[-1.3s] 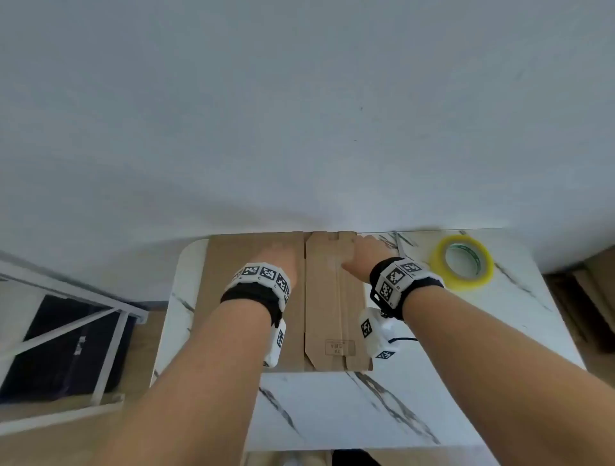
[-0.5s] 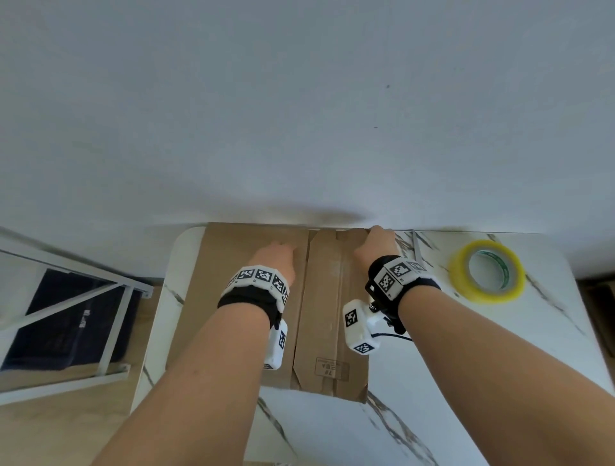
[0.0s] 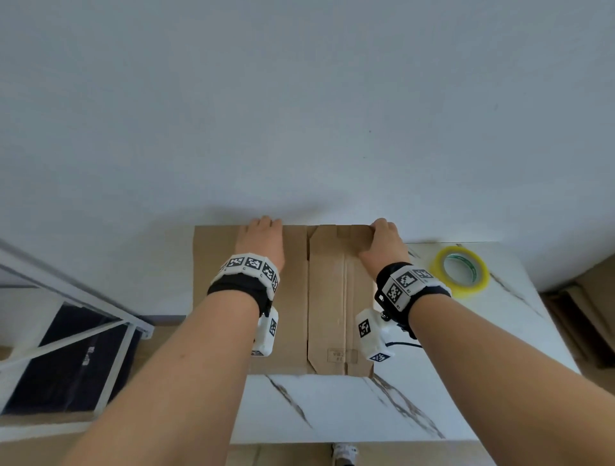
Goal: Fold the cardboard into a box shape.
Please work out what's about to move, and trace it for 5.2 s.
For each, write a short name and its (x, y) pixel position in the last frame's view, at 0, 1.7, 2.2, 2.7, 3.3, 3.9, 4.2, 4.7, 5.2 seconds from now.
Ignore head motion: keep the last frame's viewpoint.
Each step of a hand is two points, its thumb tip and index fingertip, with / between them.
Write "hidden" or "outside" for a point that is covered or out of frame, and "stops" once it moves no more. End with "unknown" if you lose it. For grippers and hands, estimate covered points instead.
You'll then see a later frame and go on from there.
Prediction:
brown cardboard box: (293, 300) (291, 338) (325, 369) (355, 410) (351, 386) (354, 368) (347, 330) (348, 315) (337, 298)
left hand: (273, 247)/(278, 221) (243, 268)/(232, 281) (282, 355)/(247, 347) (347, 415)/(288, 399) (337, 355)/(290, 367) (316, 311)/(301, 341) (257, 263)/(247, 248) (257, 247)/(266, 238) (252, 249)/(252, 239)
right hand: (370, 252)/(371, 232) (332, 249)/(335, 269) (390, 286)/(379, 309) (409, 288)/(404, 304) (413, 282)/(408, 301) (408, 284)/(414, 284) (422, 293)/(440, 267) (408, 273)/(413, 236) (395, 264)/(399, 226)

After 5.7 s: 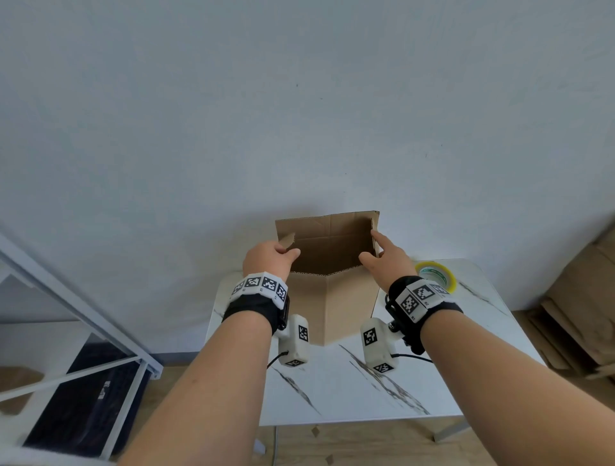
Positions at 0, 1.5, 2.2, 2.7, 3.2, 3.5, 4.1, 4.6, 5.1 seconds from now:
left hand: (295, 246)/(288, 253) (300, 264)/(283, 263) (297, 268)/(278, 252) (318, 272)/(289, 258) (316, 271)/(289, 256) (315, 273)/(291, 255) (323, 273)/(304, 262) (321, 277)/(306, 257) (321, 268)/(307, 250)
right hand: (364, 253)/(373, 228) (355, 266)/(364, 266) (365, 272)/(380, 250) (369, 275)/(393, 253) (358, 243)/(364, 237) (356, 261)/(365, 245) (350, 273)/(366, 270) (341, 282)/(357, 262) (344, 274)/(361, 251)

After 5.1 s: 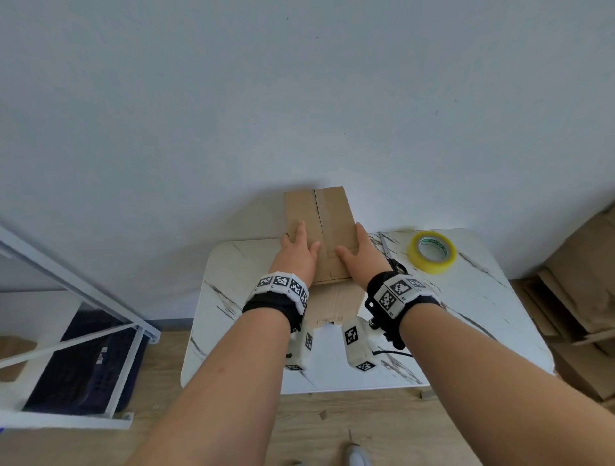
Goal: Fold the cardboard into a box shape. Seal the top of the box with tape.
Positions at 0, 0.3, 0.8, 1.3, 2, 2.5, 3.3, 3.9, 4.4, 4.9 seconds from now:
brown cardboard box: (327, 253) (327, 240) (325, 240) (334, 245) (325, 221) stops
yellow tape roll: (431, 252) (431, 252) (431, 252) (431, 252) (431, 252) (438, 247) (436, 251) (427, 234) (436, 243) (459, 233)
left hand: (315, 240)/(300, 220) (318, 227)/(304, 208) (314, 226)/(301, 209) (314, 220)/(314, 201) (408, 224)/(414, 195) (408, 251)/(405, 230) (402, 256)/(402, 244) (407, 217)/(405, 205) (431, 225)/(433, 237) (456, 206)/(439, 203)
right hand: (340, 246)/(359, 222) (341, 232)/(360, 211) (339, 231)/(358, 210) (350, 232)/(362, 216) (469, 252)/(459, 233) (454, 257)/(442, 242) (447, 265)/(432, 260) (450, 250)/(437, 237) (450, 249)/(438, 236) (487, 252)/(468, 245)

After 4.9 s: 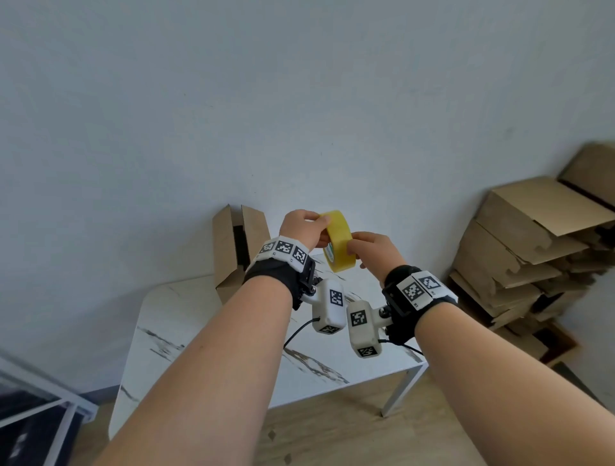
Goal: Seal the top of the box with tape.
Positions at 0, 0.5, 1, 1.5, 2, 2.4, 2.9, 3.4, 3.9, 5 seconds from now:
left hand: (327, 219)/(320, 219) (337, 238)/(327, 218) (323, 229)/(318, 221) (336, 236)/(330, 214) (327, 221)/(326, 211) (338, 226)/(338, 205) (323, 218)/(318, 206) (339, 225)/(333, 200) (328, 216)/(326, 203) (326, 218)/(328, 206)
right hand: (352, 250)/(340, 247) (349, 240)/(347, 246) (343, 249)/(330, 236) (343, 236)/(335, 237) (349, 243)/(341, 242) (349, 227)/(344, 235) (347, 240)/(334, 235) (352, 231)/(342, 236) (347, 237)/(334, 230) (347, 234)/(333, 230)

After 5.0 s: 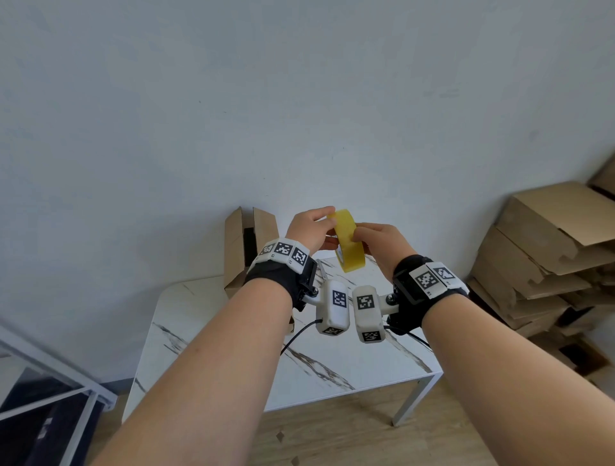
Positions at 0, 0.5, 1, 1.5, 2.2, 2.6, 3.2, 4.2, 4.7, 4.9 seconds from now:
brown cardboard box: (247, 245) (247, 245) (247, 245) (247, 245) (247, 245) (247, 245) (247, 245) (259, 275) (252, 271) (253, 271)
yellow tape roll: (349, 240) (348, 241) (344, 238) (357, 245) (361, 251) (365, 251) (363, 262) (296, 241) (266, 242) (265, 240)
left hand: (332, 223)/(336, 211) (346, 231)/(342, 209) (335, 224)/(328, 210) (343, 222)/(341, 222) (344, 224)/(347, 217) (345, 221)/(348, 224) (332, 229)/(340, 232) (230, 226)/(240, 218) (236, 252)/(242, 238) (244, 255)/(248, 242)
right hand: (352, 239)/(338, 234) (358, 242)/(359, 241) (356, 248)/(340, 234) (351, 242)/(346, 238) (354, 243)/(348, 239) (358, 244)/(352, 240) (353, 238)/(354, 230) (298, 207)/(293, 212) (269, 211)/(272, 219) (264, 208)/(271, 215)

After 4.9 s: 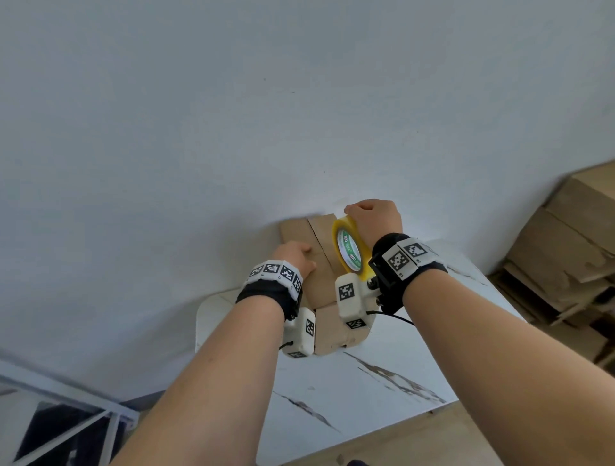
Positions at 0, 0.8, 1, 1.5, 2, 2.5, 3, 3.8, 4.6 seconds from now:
brown cardboard box: (322, 282) (339, 290) (341, 284) (353, 283) (354, 282) (355, 282) (361, 285) (350, 296) (346, 293)
yellow tape roll: (352, 249) (358, 243) (370, 243) (406, 240) (404, 243) (406, 244) (392, 244) (357, 253) (350, 252)
left hand: (312, 264)/(310, 248) (317, 243)/(322, 233) (310, 246)/(312, 240) (303, 263)/(298, 263) (310, 267)/(302, 259) (309, 258)/(302, 257) (312, 260)/(316, 269) (305, 264)/(307, 255) (304, 241)/(305, 242)
right hand: (352, 211)/(353, 218) (356, 205)/(352, 214) (369, 205)/(368, 212) (415, 211)/(414, 218) (410, 211)/(411, 228) (410, 213)/(414, 226) (391, 207)/(390, 221) (335, 227)/(337, 232) (322, 220)/(352, 236)

